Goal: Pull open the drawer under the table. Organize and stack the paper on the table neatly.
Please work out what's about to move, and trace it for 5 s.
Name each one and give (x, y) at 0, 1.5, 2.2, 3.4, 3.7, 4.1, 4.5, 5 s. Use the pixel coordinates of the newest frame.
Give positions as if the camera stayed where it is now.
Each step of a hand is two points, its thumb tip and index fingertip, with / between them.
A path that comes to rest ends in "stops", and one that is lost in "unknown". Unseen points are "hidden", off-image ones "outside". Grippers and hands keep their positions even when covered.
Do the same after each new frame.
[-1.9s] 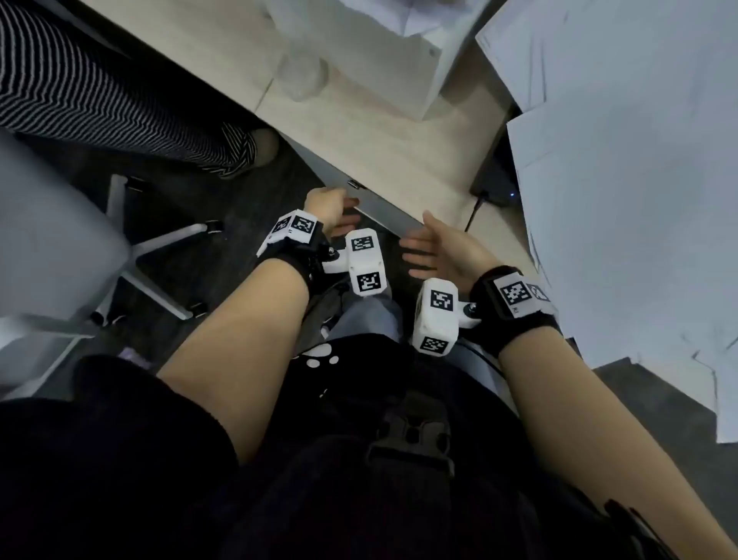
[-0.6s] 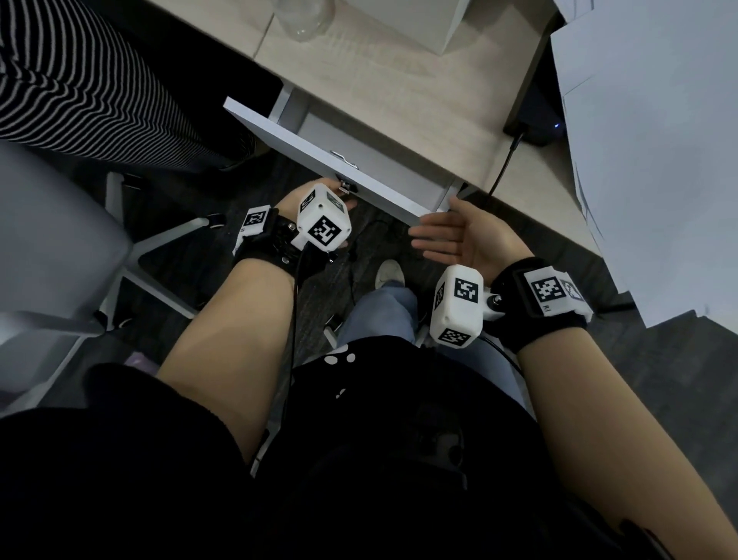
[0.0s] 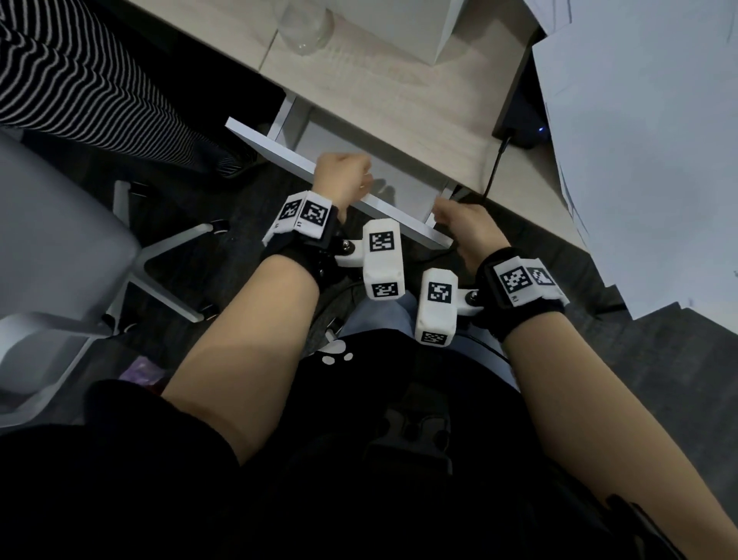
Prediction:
white desk drawer: (357, 173) (325, 215) (328, 212) (318, 214) stops
left hand: (367, 166)/(372, 169) (303, 274)/(301, 273) (308, 282)/(310, 263) (436, 231)/(438, 216) (565, 203)/(561, 189) (691, 166)/(681, 142) outside/(717, 48) outside
right hand: (429, 202)/(425, 214) (371, 286)/(367, 323) (399, 247)/(411, 256) (522, 222)/(517, 227) (697, 222)/(684, 220) outside outside outside

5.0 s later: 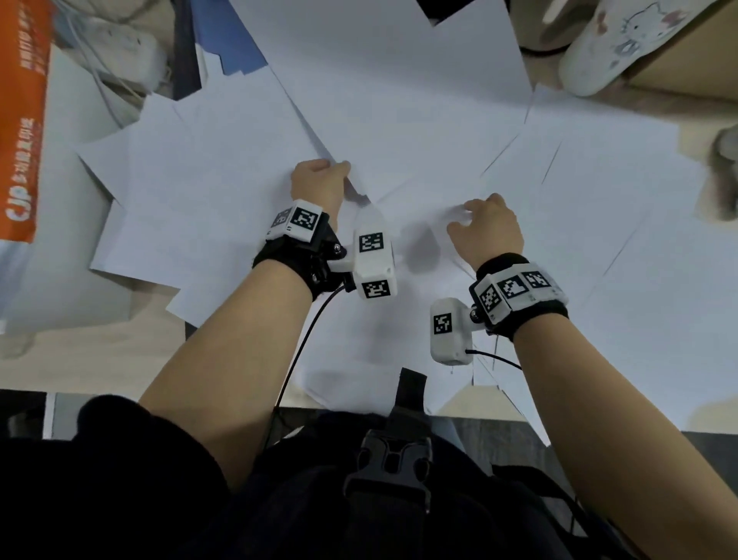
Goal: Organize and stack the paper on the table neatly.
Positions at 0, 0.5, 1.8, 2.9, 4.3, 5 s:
stack of white paper: (363, 87) (378, 109) (528, 235) (616, 272) (673, 230) (503, 180)
left hand: (349, 168)/(349, 174) (337, 178)/(338, 175) (405, 254)/(428, 217) (536, 204)/(483, 174) (593, 233)/(514, 205) (423, 195)/(418, 202)
right hand: (457, 222)/(466, 209) (474, 184)/(489, 176) (532, 272)/(544, 268) (628, 303)/(637, 292) (666, 245)/(681, 229) (541, 282)/(557, 276)

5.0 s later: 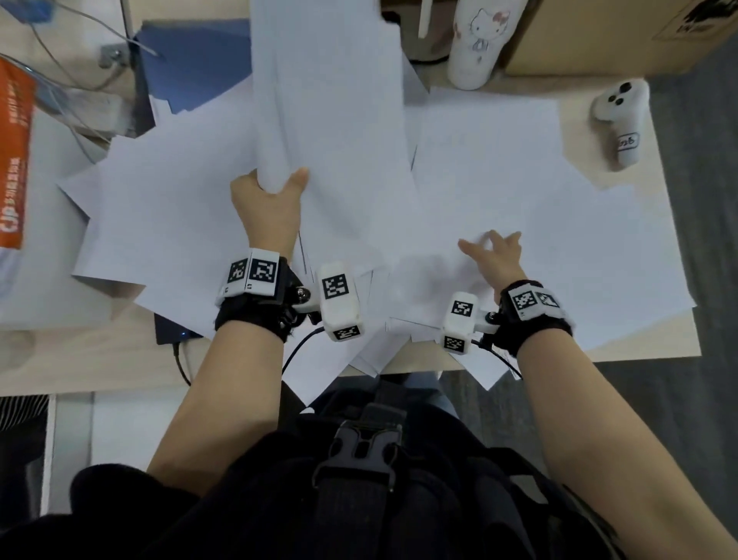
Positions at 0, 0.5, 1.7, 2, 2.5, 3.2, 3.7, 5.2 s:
stack of white paper: (340, 139) (317, 109) (453, 71) (472, 107) (472, 105) (495, 201) (487, 258) (480, 213)
left hand: (310, 169)/(298, 171) (310, 129)/(273, 132) (330, 139)/(345, 110) (343, 145)/(357, 130) (376, 123)/(370, 114) (410, 204)/(419, 172) (413, 219)/(396, 197) (418, 196)/(413, 176)
right hand: (453, 242)/(475, 239) (448, 166)/(473, 154) (491, 138)/(512, 111) (509, 133)/(532, 112) (506, 159)/(524, 134) (518, 216)/(530, 209) (520, 254)/(529, 254) (518, 205)/(524, 204)

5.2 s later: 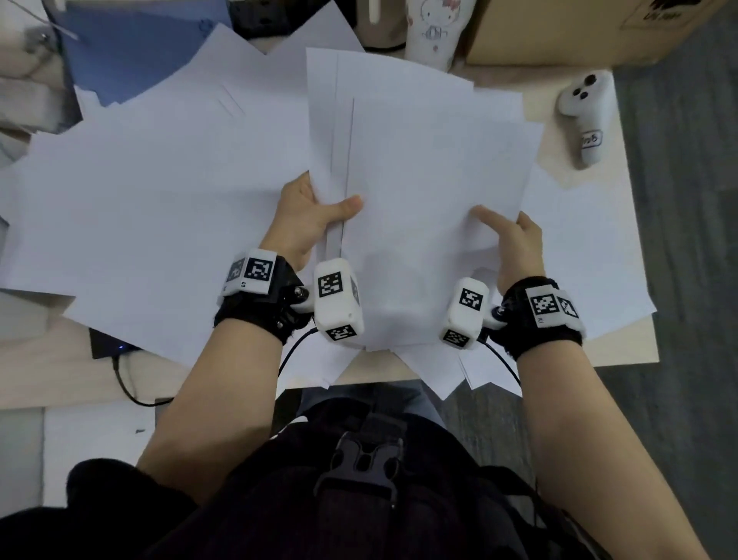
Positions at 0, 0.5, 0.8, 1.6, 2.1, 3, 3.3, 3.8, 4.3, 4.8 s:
stack of white paper: (429, 219) (382, 143) (351, 117) (371, 121) (377, 131) (524, 271) (549, 309) (568, 309) (563, 300) (550, 297)
left hand: (361, 202)/(353, 181) (287, 153)/(264, 120) (270, 141)/(244, 104) (284, 134)/(277, 105) (289, 136)/(277, 108) (446, 236)/(460, 220) (478, 251)/(493, 248) (484, 245)/(491, 217) (483, 247)/(491, 222) (489, 255)/(490, 231)
right hand: (471, 211)/(478, 209) (435, 172)/(441, 155) (418, 152)/(439, 122) (413, 157)/(429, 135) (420, 171)/(436, 149) (530, 286)/(543, 288) (572, 331)/(583, 337) (594, 325)/(593, 328) (586, 321)/(589, 329) (581, 312)/(598, 316)

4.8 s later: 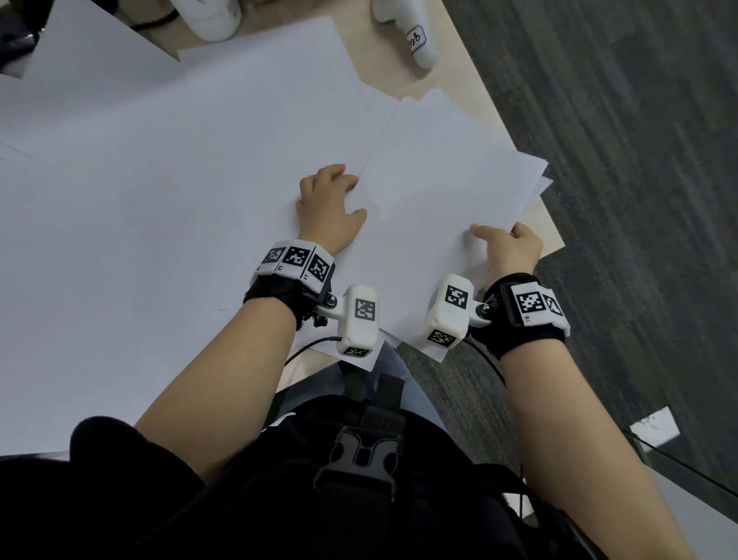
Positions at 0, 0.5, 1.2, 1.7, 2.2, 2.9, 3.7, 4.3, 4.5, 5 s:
stack of white paper: (436, 225) (441, 209) (286, 84) (175, 50) (263, 97) (256, 76) (231, 169) (189, 280) (187, 297) (175, 309)
fanned bunch of white sheets: hidden hidden hidden hidden hidden hidden (128, 296) (128, 296) (115, 295) (97, 277)
left hand: (360, 207)/(354, 181) (358, 205)/(352, 182) (193, 142)/(184, 90) (74, 104)/(20, 53) (185, 140)/(161, 113) (192, 112)/(156, 82) (155, 207)/(137, 200) (99, 402)/(58, 456) (73, 412)/(57, 435) (31, 416)/(21, 412)
right hand: (470, 228)/(484, 226) (449, 222)/(469, 215) (333, 153)/(344, 131) (274, 111)/(274, 109) (320, 123)/(335, 72) (319, 120)/(323, 63) (267, 164)/(270, 154) (198, 260)/(208, 244) (192, 281)/(203, 265) (187, 290)/(196, 278)

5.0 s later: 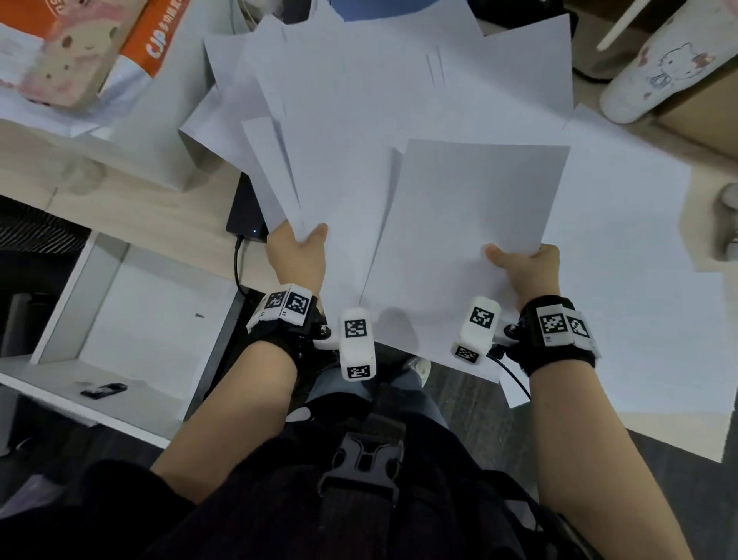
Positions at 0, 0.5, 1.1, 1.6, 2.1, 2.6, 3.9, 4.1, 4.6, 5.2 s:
stack of white paper: (455, 248) (517, 224) (734, 238) (734, 290) (736, 262) (598, 151) (476, 223) (486, 214) (523, 161) (633, 60)
fanned bunch of white sheets: (340, 162) (372, 94) outside (696, 44) (424, 182) (386, 175) (390, 176) (400, 152) (415, 79) outside
left hand: (321, 225)/(312, 215) (349, 153)/(347, 147) (602, 78)/(586, 53) (720, 122)/(693, 115) (407, 200)/(383, 201) (346, 225)/(316, 200) (407, 183)/(407, 181) (410, 171)/(415, 157) (430, 125)/(442, 112) (518, 44)/outside
right hand: (482, 247)/(493, 245) (539, 234)/(554, 233) (726, 273)/outside (714, 301)/(733, 312) (706, 279)/(735, 311) (655, 175)/(631, 198) (513, 215)/(529, 207) (520, 211)/(535, 206) (567, 180)/(569, 186) (655, 147)/(676, 129)

